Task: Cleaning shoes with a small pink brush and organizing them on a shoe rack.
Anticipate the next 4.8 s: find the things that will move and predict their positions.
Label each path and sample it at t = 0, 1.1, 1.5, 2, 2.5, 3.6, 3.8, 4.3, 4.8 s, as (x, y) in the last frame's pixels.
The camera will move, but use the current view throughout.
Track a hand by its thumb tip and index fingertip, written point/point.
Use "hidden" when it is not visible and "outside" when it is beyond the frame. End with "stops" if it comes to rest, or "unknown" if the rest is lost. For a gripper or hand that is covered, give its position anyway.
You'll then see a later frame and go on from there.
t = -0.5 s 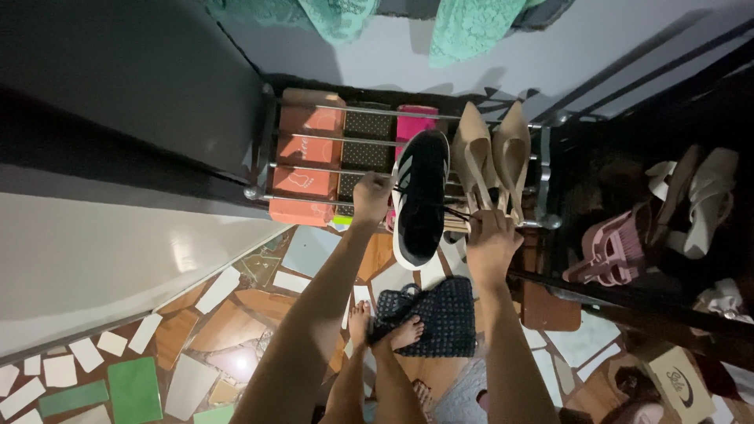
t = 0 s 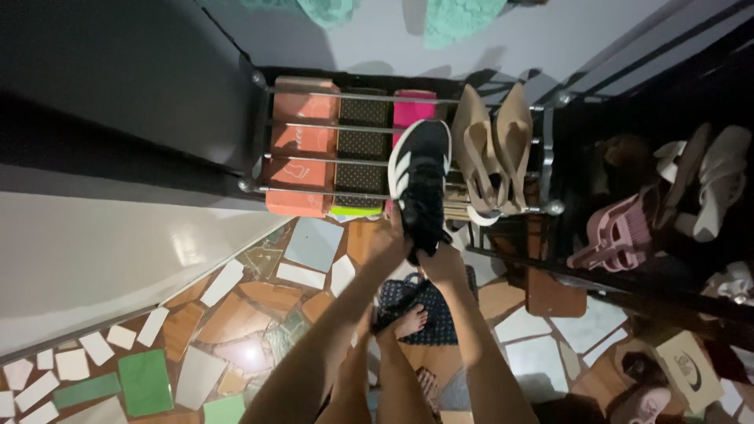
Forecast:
black sneaker with white stripes: (421, 186) (455, 235) (454, 235) (462, 222) (462, 209) (463, 210) (462, 199) (460, 194) (453, 192)
left hand: (411, 234)/(390, 203) (451, 269)/(438, 244) (450, 276)/(433, 244) (450, 252)/(439, 222) (464, 235)/(449, 206) (458, 229)/(439, 238) (455, 217)/(447, 225) (454, 212)/(446, 216) (450, 203)/(440, 211)
right hand: (424, 249)/(435, 242) (478, 278)/(477, 287) (480, 225)/(492, 217) (494, 228)/(496, 220) (486, 232)/(493, 211) (475, 224)/(468, 221) (471, 211)/(467, 216) (463, 218)/(473, 214) (492, 210)/(501, 205)

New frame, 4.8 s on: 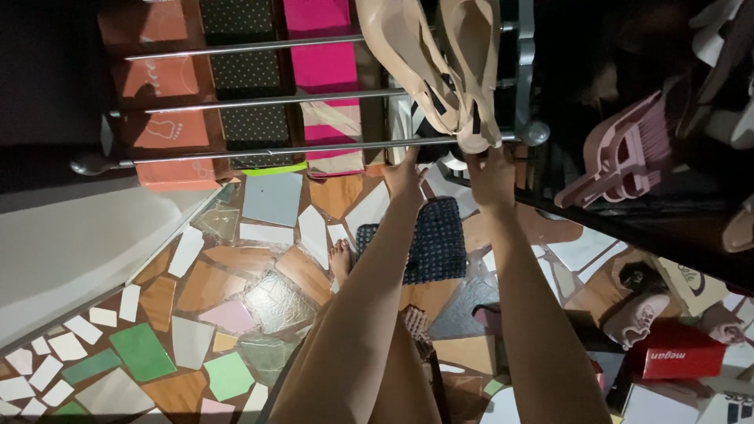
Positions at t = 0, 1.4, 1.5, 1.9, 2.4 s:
black sneaker with white stripes: (419, 125) (428, 128) (428, 128) (441, 121) hidden
beige slingback heel: (405, 53) (405, 53) (405, 53) (405, 53) (429, 11)
beige slingback heel: (472, 54) (472, 54) (472, 54) (472, 54) (507, 25)
left hand: (416, 143)/(407, 153) (399, 153)/(417, 148) (408, 150)/(421, 147) (444, 137)/(427, 132) (448, 92)/(439, 82)
right hand: (469, 148)/(482, 137) (457, 169)/(486, 140) (458, 177)/(485, 152) (514, 140)/(531, 120) (506, 127)/(508, 101)

